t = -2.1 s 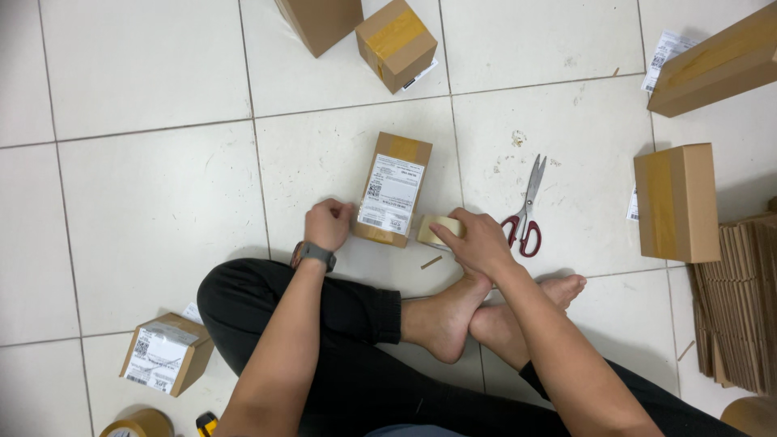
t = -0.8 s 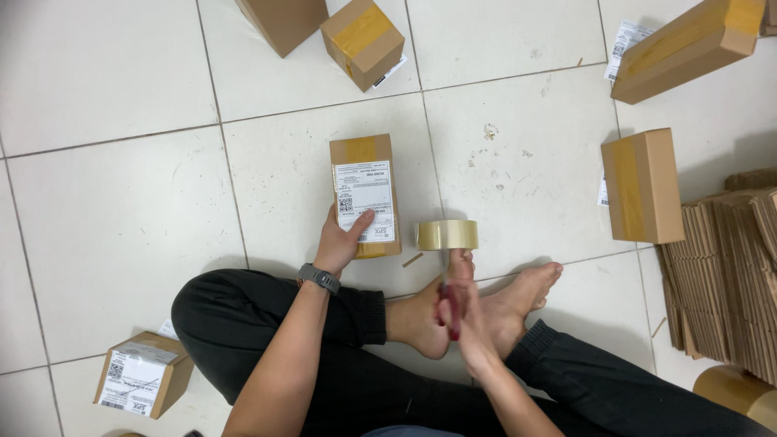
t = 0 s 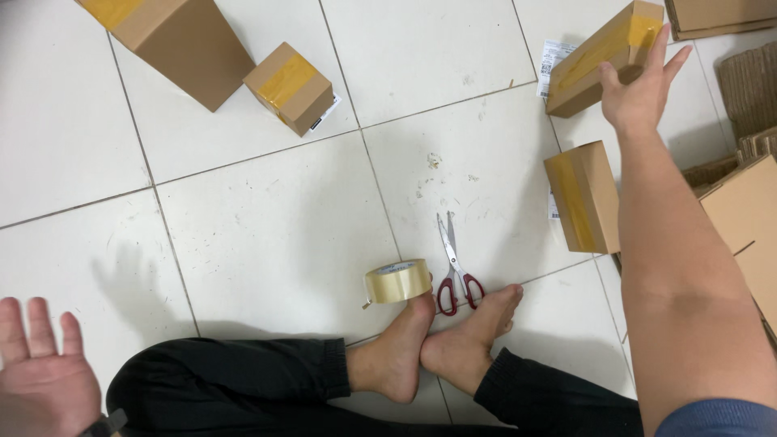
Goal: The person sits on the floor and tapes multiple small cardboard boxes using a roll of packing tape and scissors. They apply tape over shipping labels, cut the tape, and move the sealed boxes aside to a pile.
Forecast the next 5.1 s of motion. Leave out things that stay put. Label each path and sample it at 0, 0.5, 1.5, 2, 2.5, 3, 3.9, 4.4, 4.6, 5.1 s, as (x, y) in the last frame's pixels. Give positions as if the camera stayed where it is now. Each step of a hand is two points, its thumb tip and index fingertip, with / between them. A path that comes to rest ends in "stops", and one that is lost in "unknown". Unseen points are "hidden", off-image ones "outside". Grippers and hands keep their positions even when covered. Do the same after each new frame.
clear packing tape roll: (397, 280) (397, 280) (402, 277) (381, 263) (370, 253) (403, 273) (403, 273) (375, 271) (372, 273) (400, 276)
red-handled scissors: (455, 267) (455, 267) (455, 267) (455, 267) (455, 267) (448, 272) (422, 251) (430, 228) (430, 228) (435, 222)
oblong cardboard box: (603, 61) (380, 194) (311, 278) (305, 282) (311, 273) (335, 297) (312, 245) (307, 240) (307, 240) (332, 259)
white shipping label: (555, 67) (321, 200) (321, 275) (317, 277) (318, 274) (343, 298) (319, 249) (305, 247) (305, 247) (333, 264)
left hand: outside (287, 256)/(267, 228) (319, 308)/(321, 273) (334, 296)/(323, 263) (281, 244)/(278, 253) (329, 260)/(316, 248) (324, 215)/(289, 184) (348, 267)/(341, 267) (280, 254)/(281, 261) (340, 266)/(297, 257)
right hand: (605, 69)/(677, 18) (422, 205)/(432, 164) (398, 289)/(404, 278) (375, 281)/(387, 264) (361, 255)/(379, 247) (452, 306)/(470, 279) (439, 277)/(440, 260) (370, 289)/(381, 274) (358, 282)/(373, 270) (428, 253)/(433, 240)

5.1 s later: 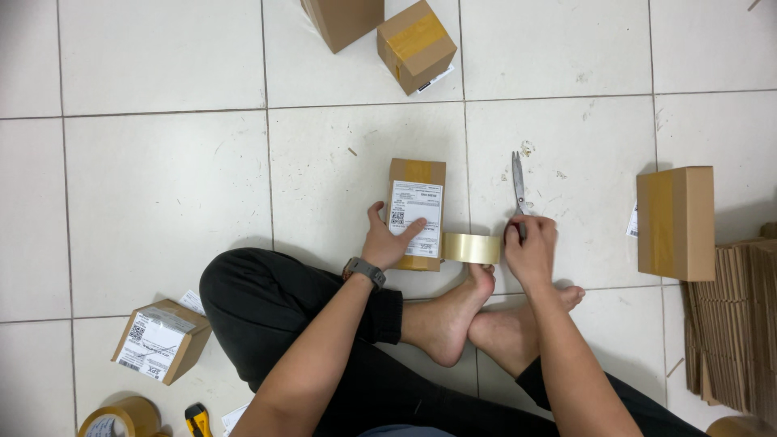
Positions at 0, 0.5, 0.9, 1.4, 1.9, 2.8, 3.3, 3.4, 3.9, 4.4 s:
clear packing tape roll: (471, 248) (471, 248) (471, 248) (471, 248) (471, 248) (464, 249) (474, 241) (475, 240) (447, 236) (437, 220)
red-handled scissors: (520, 204) (455, 333) (510, 252) (542, 243) stops
oblong cardboard box: (415, 214) (400, 211) (390, 197) hidden hidden hidden hidden hidden hidden hidden
small cube cardboard box: (416, 46) (416, 46) (416, 46) (416, 46) (369, 167) (394, 213) (391, 209) (392, 209) (389, 201) (390, 208)
white shipping label: (415, 218) (398, 216) (391, 204) hidden hidden hidden hidden hidden hidden hidden
white shipping label: (437, 78) (437, 78) (437, 78) (437, 78) (379, 126) (401, 216) (394, 206) (395, 208) (389, 198) (390, 206)
left hand: (421, 221)/(379, 205) (401, 220)/(377, 202) (398, 216)/(368, 189) (22, 238)/(74, 180) (306, 162)/(291, 142) (405, 202)/(417, 180) (373, 196)/(365, 188) (374, 196)/(367, 187) (430, 219)/(424, 217) (375, 174)/(370, 178)
right hand: (503, 232)/(510, 222) (456, 359)/(455, 334) (509, 276)/(504, 264) (387, 105)/(433, 47) (382, 201)/(383, 159) (460, 243)/(470, 225) (471, 253)/(481, 242) (470, 251)/(480, 242) (439, 252)/(454, 237) (433, 206)/(447, 220)

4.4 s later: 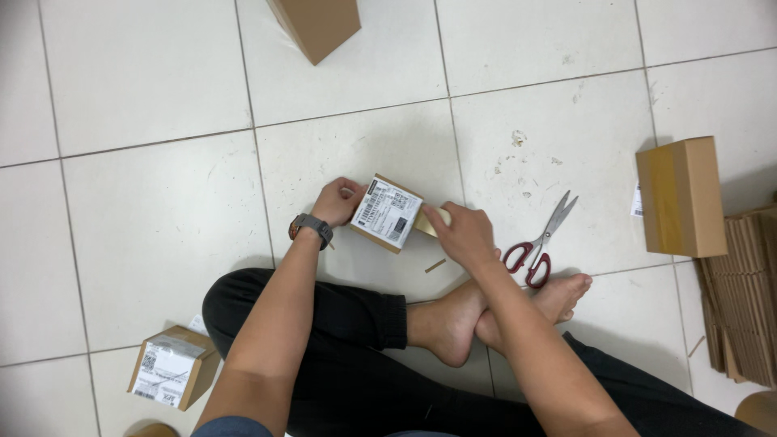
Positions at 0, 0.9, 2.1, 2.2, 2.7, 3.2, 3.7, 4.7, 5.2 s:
clear packing tape roll: (433, 221) (469, 244) (472, 242) (471, 239) (447, 220) (461, 248) (470, 246) stops
red-handled scissors: (543, 240) (515, 257) (517, 226) (517, 226) (517, 226) (517, 226) (516, 230) (507, 250) (547, 247)
small cube cardboard box: (386, 212) (387, 249) (396, 201) (392, 197) (392, 197) (410, 230) (396, 226) (392, 223) hidden
white shipping label: (386, 211) (392, 248) (397, 199) (392, 195) (392, 195) (410, 229) (396, 224) (391, 221) hidden
white shipping label: (637, 202) (637, 202) (637, 202) (637, 202) (637, 202) (637, 202) (637, 202) (637, 202) (623, 182)
left hand: (367, 180)/(363, 185) (378, 228)/(371, 216) (410, 204)/(387, 162) (442, 227)/(426, 204) (361, 184)/(360, 188) (406, 226)/(386, 199) (379, 223)/(384, 210) (368, 223)/(378, 208) (142, 243)/(160, 213)
right hand: (428, 207)/(444, 220) (512, 289)/(523, 268) (474, 250)/(478, 241) (471, 248)/(473, 238) (445, 209)/(458, 219) (469, 220)/(475, 246) (516, 270)/(536, 233) (508, 277)/(516, 260) (615, 198)/(675, 167)

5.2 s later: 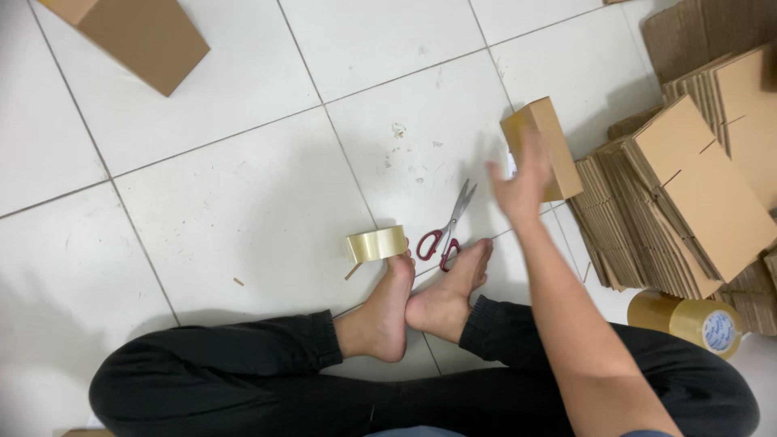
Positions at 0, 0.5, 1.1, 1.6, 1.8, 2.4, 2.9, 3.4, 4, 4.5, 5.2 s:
clear packing tape roll: (376, 243) (376, 243) (376, 243) (376, 243) (373, 240) (332, 218) (344, 217) (373, 234) (373, 234) (373, 234) (360, 224)
red-handled scissors: (450, 226) (450, 226) (450, 226) (450, 226) (450, 226) (450, 226) (450, 226) (450, 216) (349, 277) (365, 277) (404, 183)
oblong cardboard box: (545, 148) (510, 148) (299, 213) (289, 232) (291, 232) (287, 231) (287, 231) (309, 266) (300, 257) (294, 250) (282, 207)
white shipping label: (489, 148) (471, 132) (233, 173) (277, 236) (278, 237) (254, 229) (254, 229) (297, 273) (292, 262) (291, 253) (281, 211)
left hand: outside (7, 316)/(29, 264) (270, 195)/(263, 171) (292, 272)/(288, 235) (297, 265)/(292, 233) (307, 212)/(306, 219) (264, 206)/(261, 209) (288, 224)/(294, 219) (279, 219)/(276, 212) (273, 206)/(278, 204) (336, 219)/(323, 210)
right hand: (488, 164)/(524, 127) (519, 181)/(543, 143) (310, 259)/(335, 230) (351, 258)/(349, 235) (372, 236)/(374, 205) (328, 234)/(345, 218) (347, 214)/(358, 214) (434, 242)/(453, 212) (357, 314)/(361, 295) (364, 306)/(372, 281) (359, 240)/(365, 226)

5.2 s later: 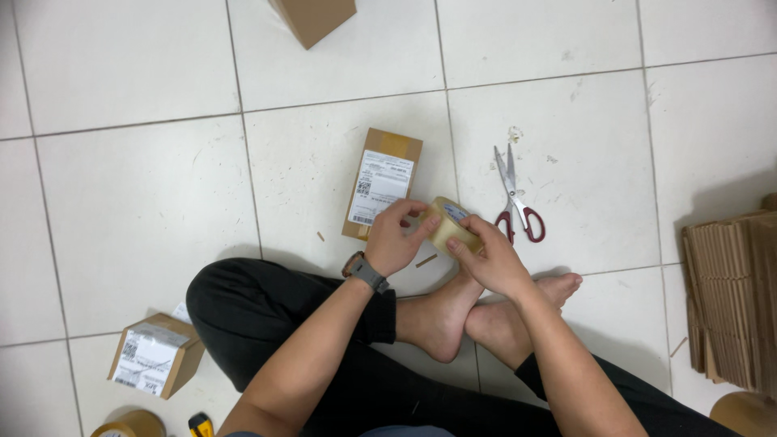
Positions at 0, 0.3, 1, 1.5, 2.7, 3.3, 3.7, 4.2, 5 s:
clear packing tape roll: (453, 226) (432, 228) (459, 246) stops
red-handled scissors: (512, 198) (512, 198) (517, 203) (431, 323) (529, 220) (552, 198) (536, 195) (407, 272) (410, 314)
oblong cardboard box: (382, 186) (382, 186) (396, 215) (388, 212) outside stops
small cube cardboard box: (155, 356) (155, 356) (155, 356) (155, 356) (155, 240) (333, 183) (338, 188) (332, 217) (324, 227)
white shipping label: (380, 189) (380, 189) (394, 218) (387, 215) outside hidden hidden hidden hidden
white shipping label: (181, 312) (181, 312) (181, 312) (181, 312) (175, 230) (349, 191) (313, 209) stops
crossed-out shipping label: (144, 361) (144, 361) (144, 361) (144, 361) (144, 229) (333, 180) (338, 183) (329, 216) (323, 229)
left hand: (431, 214)/(421, 201) (350, 191)/(345, 199) (400, 227)/(377, 206) (397, 229)/(378, 203) (194, 233)/(108, 212) (355, 222)/(324, 151) (362, 212)/(317, 156) (308, 249)/(330, 182) (286, 246)/(340, 190)
right hand: (448, 241)/(456, 229) (422, 231)/(439, 225) (511, 242)/(534, 220) (431, 349)/(427, 330) (369, 273)/(368, 234) (549, 226)/(573, 197) (538, 207)/(542, 192) (428, 274)/(416, 267) (463, 316)/(430, 299)

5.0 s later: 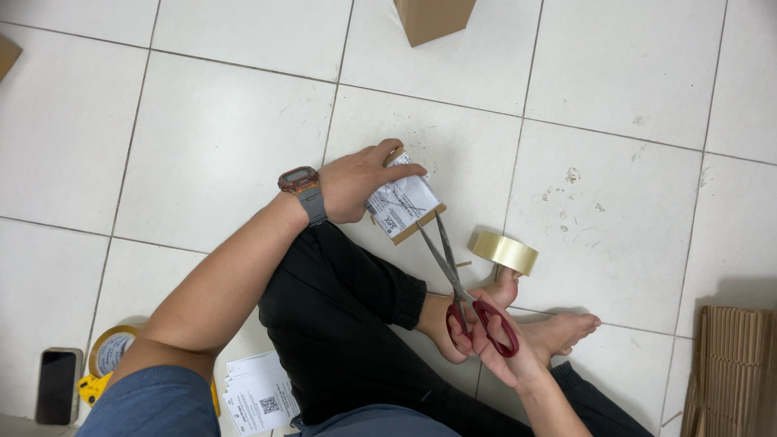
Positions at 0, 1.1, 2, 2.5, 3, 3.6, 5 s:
red-handled scissors: (460, 291) (461, 273) (445, 288) (454, 270) (457, 248) (506, 239) (478, 274)
small cube cardboard box: (401, 197) (422, 170) (406, 157) (424, 185) (440, 212) (451, 240) (425, 300)
crossed-out shipping label: (401, 198) (423, 170) (409, 156) (426, 185) (441, 213) (449, 235) (447, 278)
left hand: (358, 204)/(424, 170) (409, 208)/(420, 145) (401, 202)/(395, 117) (403, 224)/(416, 145) (409, 241)/(433, 170) (445, 250)/(443, 208) (439, 255)/(428, 253)
right hand: (498, 312)/(463, 294) (491, 296)/(449, 281) (460, 321)/(441, 285) (459, 307)/(450, 269) (463, 280)/(447, 261) (461, 267)/(492, 242) (441, 317)/(476, 264)

